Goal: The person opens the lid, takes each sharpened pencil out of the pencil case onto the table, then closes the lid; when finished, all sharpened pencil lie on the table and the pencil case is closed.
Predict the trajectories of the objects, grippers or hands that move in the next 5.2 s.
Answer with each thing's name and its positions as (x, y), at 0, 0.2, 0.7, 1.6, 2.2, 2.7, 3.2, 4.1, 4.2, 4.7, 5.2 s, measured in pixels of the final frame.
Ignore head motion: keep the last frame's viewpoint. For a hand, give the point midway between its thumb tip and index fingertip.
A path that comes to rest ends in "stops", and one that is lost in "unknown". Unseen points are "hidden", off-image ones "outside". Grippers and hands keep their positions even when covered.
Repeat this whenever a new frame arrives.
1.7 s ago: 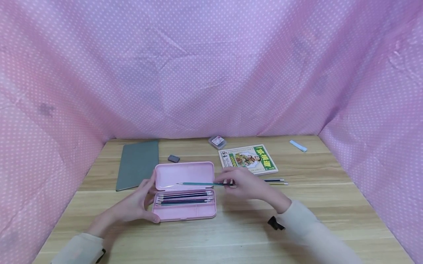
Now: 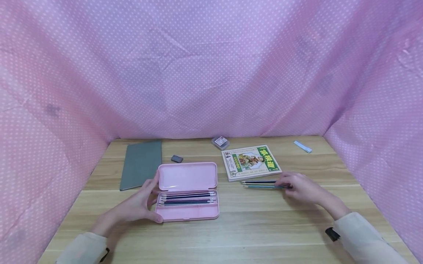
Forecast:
right hand: (280, 190) (280, 191) (278, 190) (278, 189) (277, 189) (266, 183) (228, 188) (198, 198) stops

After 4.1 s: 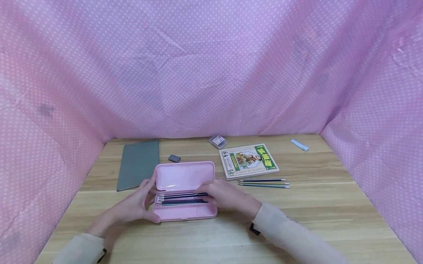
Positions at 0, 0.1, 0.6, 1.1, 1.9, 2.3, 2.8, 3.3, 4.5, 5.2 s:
pair of dark striped pencils: hidden hidden hidden hidden hidden (184, 200) (185, 199) (186, 197) (252, 181) (264, 188)
right hand: (195, 198) (196, 199) (196, 200) (196, 200) (195, 202) (195, 199) (197, 198) (197, 196) (263, 185) (275, 193)

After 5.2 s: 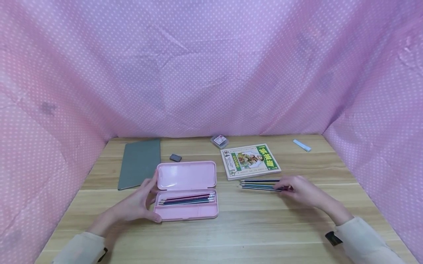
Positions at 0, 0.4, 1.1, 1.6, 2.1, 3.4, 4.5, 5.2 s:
right hand: (278, 193) (279, 194) (278, 193) (278, 192) (278, 191) (232, 183) (198, 198) (195, 200)

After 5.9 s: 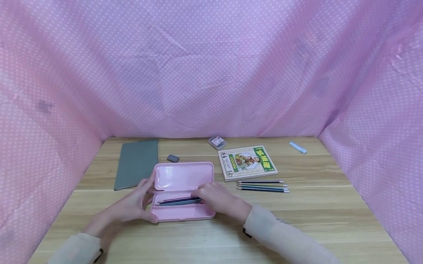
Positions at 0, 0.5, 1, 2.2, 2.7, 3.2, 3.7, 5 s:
dark blue pencil: hidden (185, 199) (186, 199) (191, 192) (229, 190) (253, 194) (263, 192) (263, 194)
right hand: (193, 200) (195, 201) (194, 199) (205, 195) (238, 194) (264, 198) (275, 197) (275, 196)

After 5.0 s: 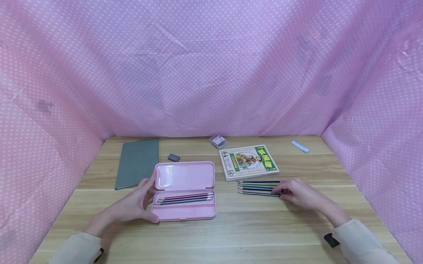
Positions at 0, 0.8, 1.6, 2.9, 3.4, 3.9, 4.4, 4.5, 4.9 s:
right hand: (277, 196) (255, 187) (206, 192) (194, 199) stops

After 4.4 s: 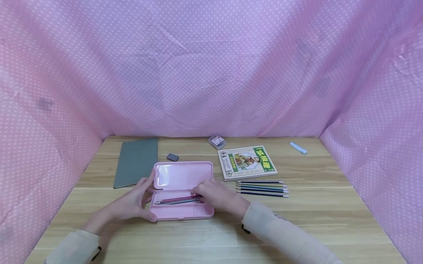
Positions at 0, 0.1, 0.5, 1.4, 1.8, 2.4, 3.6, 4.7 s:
red striped pencil: (184, 199) (184, 199) (185, 199) (185, 198) (184, 196) (183, 194) (233, 187) (262, 197)
right hand: (193, 200) (193, 199) (193, 200) (192, 199) (194, 198) (193, 196) (246, 191) (275, 202)

